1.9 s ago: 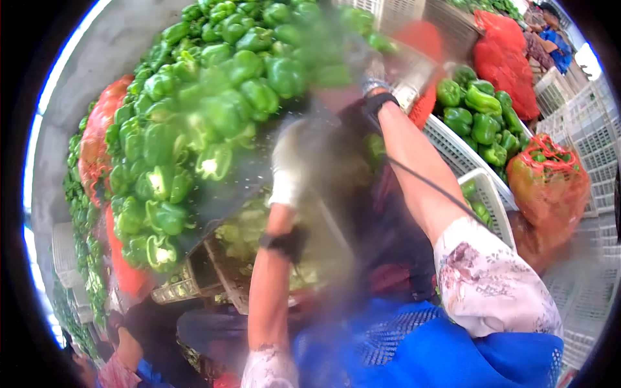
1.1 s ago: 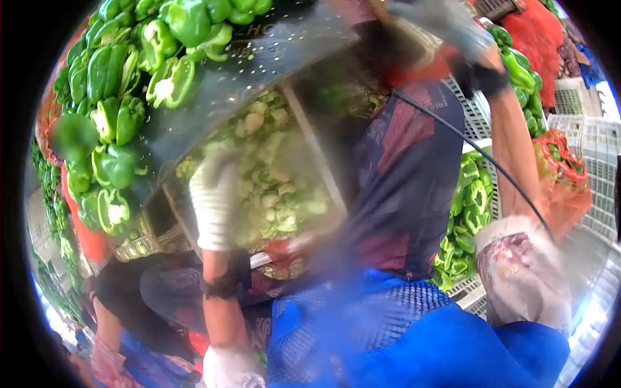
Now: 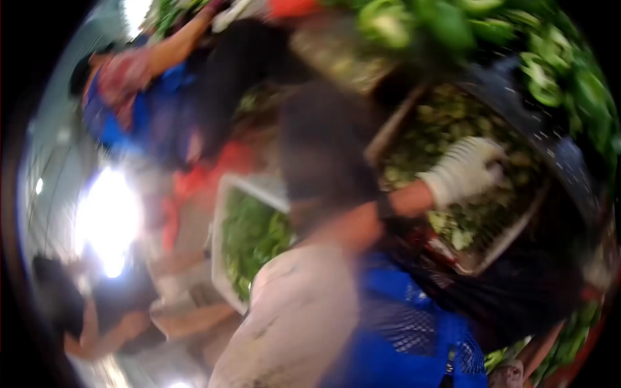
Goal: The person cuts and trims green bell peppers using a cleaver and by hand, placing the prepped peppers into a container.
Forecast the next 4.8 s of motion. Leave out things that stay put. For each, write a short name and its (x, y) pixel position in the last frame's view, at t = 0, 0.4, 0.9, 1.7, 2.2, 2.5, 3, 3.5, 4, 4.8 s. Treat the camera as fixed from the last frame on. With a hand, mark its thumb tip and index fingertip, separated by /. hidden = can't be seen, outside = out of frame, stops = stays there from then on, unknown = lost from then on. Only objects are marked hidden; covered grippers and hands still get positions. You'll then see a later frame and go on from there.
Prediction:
cleaver with dark blade: hidden hidden hidden hidden (584, 91) (545, 111) (560, 154) (569, 160) hidden (565, 123)
green bell pepper: hidden hidden (567, 214) (520, 89) (515, 86) (510, 81) (516, 73) (546, 19) hidden hidden
green bell pepper: hidden hidden hidden hidden hidden hidden (594, 102) (594, 102) (606, 132) (515, 76)
left hand: (497, 170)/(500, 162) (535, 231)/(546, 222) (574, 181)/(578, 181) (505, 71)/(495, 70) (491, 70)/(485, 77) (494, 72)/(489, 78) (509, 68)/(489, 79) (578, 66)/(540, 0) unknown

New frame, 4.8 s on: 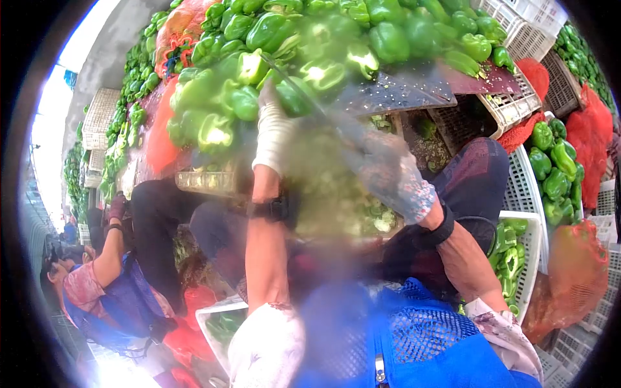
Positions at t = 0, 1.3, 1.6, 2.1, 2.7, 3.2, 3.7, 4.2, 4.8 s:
cleaver with dark blade: (306, 97) (326, 118) (340, 112) (458, 59) (449, 59) (408, 60) (468, 52) (496, 63) (463, 70)
green bell pepper: (294, 97) (261, 102) (271, 74) hidden hidden hidden hidden hidden hidden
green bell pepper: (389, 42) (389, 42) (389, 42) (395, 41) (395, 57) (392, 54) hidden hidden hidden
green bell pepper: (422, 39) (422, 39) (422, 39) (422, 39) (422, 39) (422, 39) (406, 60) (430, 44) (410, 69)
left hand: (318, 115)/(272, 81) (296, 110)/(258, 99) (295, 73)/(269, 63) (373, 22)/(371, 12) (390, 40)/(380, 31) (378, 43)/(373, 38) (420, 40)/(399, 31) (426, 21)/(411, 14) (410, 47)/(391, 48)
right hand: (342, 152)/(337, 117) (363, 170)/(351, 136) (361, 152)/(349, 112) (451, 105)/(462, 75) (457, 90)/(460, 66) (412, 92)/(411, 77) (469, 92)/(478, 71) (487, 99)/(500, 78) (461, 106)/(467, 80)

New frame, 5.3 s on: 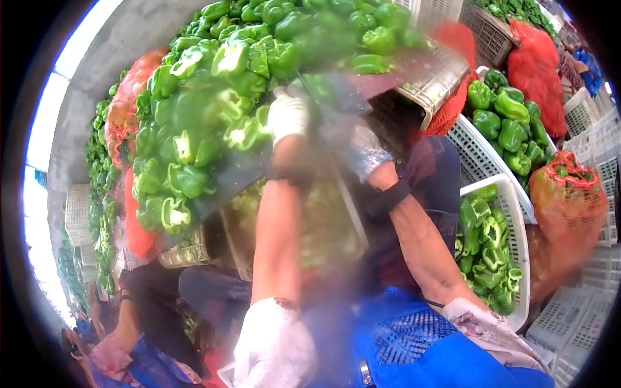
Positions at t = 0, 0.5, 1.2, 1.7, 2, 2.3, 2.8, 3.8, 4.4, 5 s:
cleaver with dark blade: (315, 102) (327, 95) (327, 77) (345, 74) (349, 70) (327, 79) (300, 80) (297, 80) (299, 115) (415, 21)
green bell pepper: hidden (305, 97) (147, 74) hidden hidden hidden hidden hidden hidden hidden
green bell pepper: hidden hidden (281, 45) (281, 45) (311, 33) (293, 73) (276, 85) (268, 83) hidden hidden
green bell pepper: hidden hidden hidden hidden hidden hidden hidden hidden (310, 43) (322, 34)
left hand: (293, 81)/(284, 90) (300, 86)/(292, 95) (155, 71)/(150, 69) (303, 57)/(292, 38) (304, 71)/(299, 49) (282, 87)/(274, 57) (289, 137)/(262, 117) (288, 132)/(263, 108) (278, 117)/(265, 88) (339, 64)/(332, 48)
right hand: (327, 117)/(326, 101) (342, 127)/(342, 102) (348, 121)/(348, 98) (365, 120)/(365, 92) (367, 115)/(368, 87) (351, 115)/(349, 87) (303, 92)/(298, 76) (317, 95)/(308, 75) (296, 123)/(291, 107) (428, 54)/(426, 27)

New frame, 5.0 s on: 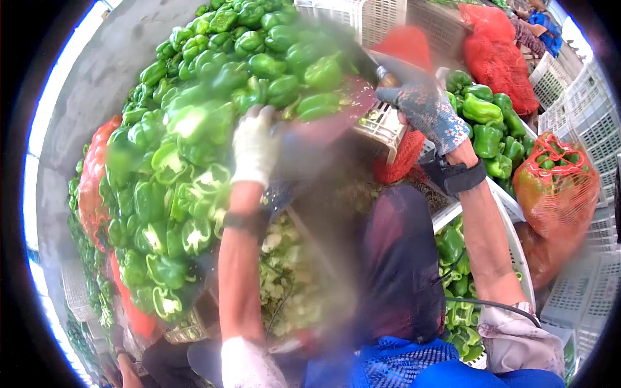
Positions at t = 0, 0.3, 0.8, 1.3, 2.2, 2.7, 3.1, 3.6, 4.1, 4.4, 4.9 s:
cleaver with dark blade: (354, 53) (340, 51) (337, 74) (342, 73) (312, 97) (309, 109) (234, 124) (264, 151) (315, 97) (315, 130) (313, 146)
green bell pepper: (252, 95) (262, 87) (265, 93) (257, 141) (262, 158) (268, 152) (265, 155) (266, 150) hidden hidden hidden
left hand: (280, 124)/(268, 106) (297, 95)/(288, 73) (306, 96)/(294, 77) (269, 143)/(247, 129) (253, 145)/(242, 142) (245, 151)/(244, 146) (241, 166)/(241, 159) (254, 152)/(251, 148) (261, 110)/(249, 89) (262, 111)/(249, 94) (258, 108)/(251, 92)
right hand: (378, 93)/(370, 56) (361, 87)/(355, 67) (350, 97)/(345, 84) (369, 111)/(367, 78) (341, 123)/(331, 100) (333, 131)/(319, 102) (293, 163)/(275, 125) (302, 163)/(289, 142) (352, 134)/(345, 105) (364, 169)/(351, 137) (349, 175)/(343, 150)

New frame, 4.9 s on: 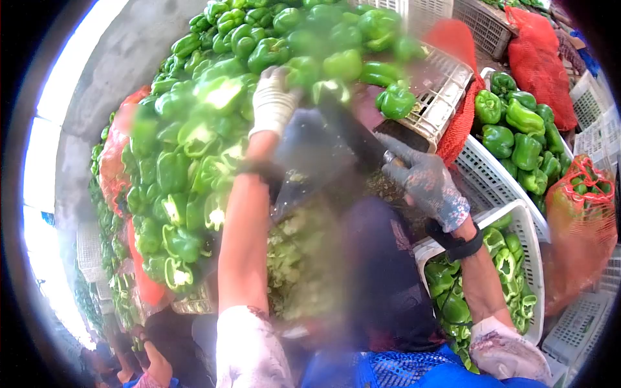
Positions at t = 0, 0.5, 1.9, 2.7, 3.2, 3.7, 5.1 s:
cleaver with dark blade: (351, 131) (355, 131) (320, 128) (321, 121) (318, 116) (324, 118) (287, 163)
green bell pepper: (269, 53) (289, 63) (257, 158) (265, 92) hidden hidden hidden
green bell pepper: hidden hidden hidden hidden hidden (247, 84) (288, 156)
left hand: (295, 85)/(288, 68) (293, 78)/(283, 52) (252, 142)/(256, 137) (272, 95)/(259, 76) (215, 71)/(197, 54) (253, 93)/(251, 72) (259, 151)/(263, 155)
right hand: (387, 167)/(383, 139) (390, 174)/(385, 138) (341, 147)/(335, 119) (355, 153)/(352, 123) (362, 155)/(358, 127) (362, 157)/(359, 130) (321, 194)/(302, 165)

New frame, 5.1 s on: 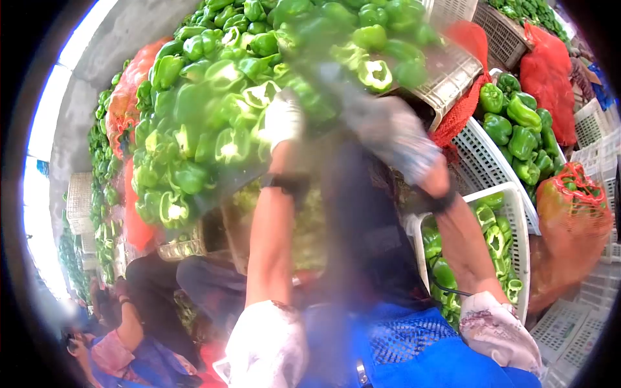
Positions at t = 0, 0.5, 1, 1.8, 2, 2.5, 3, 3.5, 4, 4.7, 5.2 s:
cleaver with dark blade: (325, 82) (310, 90) (333, 71) (394, 59) (351, 76) (284, 116) (247, 134) (261, 151) (257, 160) (300, 130) (295, 72)
green bell pepper: hidden hidden hidden (302, 9) (279, 6) (251, 160) (253, 146) (244, 151) (237, 156) (244, 134) (212, 55)
left hand: (287, 87)/(286, 96) (286, 91)/(283, 97) (328, 110)/(281, 89) (313, 2)/outside outside (260, 167)/(230, 143) (287, 158)/(237, 133) (271, 163)/(231, 145) (264, 160)/(234, 147) (259, 143)/(225, 141) (230, 67)/(212, 67)
right hand: (350, 113)/(337, 87) (341, 111)/(333, 93) (375, 121)/(366, 89) (422, 103)/(422, 84) (404, 107)/(391, 83) (324, 114)/(311, 106) (301, 161)/(287, 131) (289, 166)/(278, 156) (297, 178)/(284, 158) (330, 174)/(318, 145) (332, 142)/(328, 99)

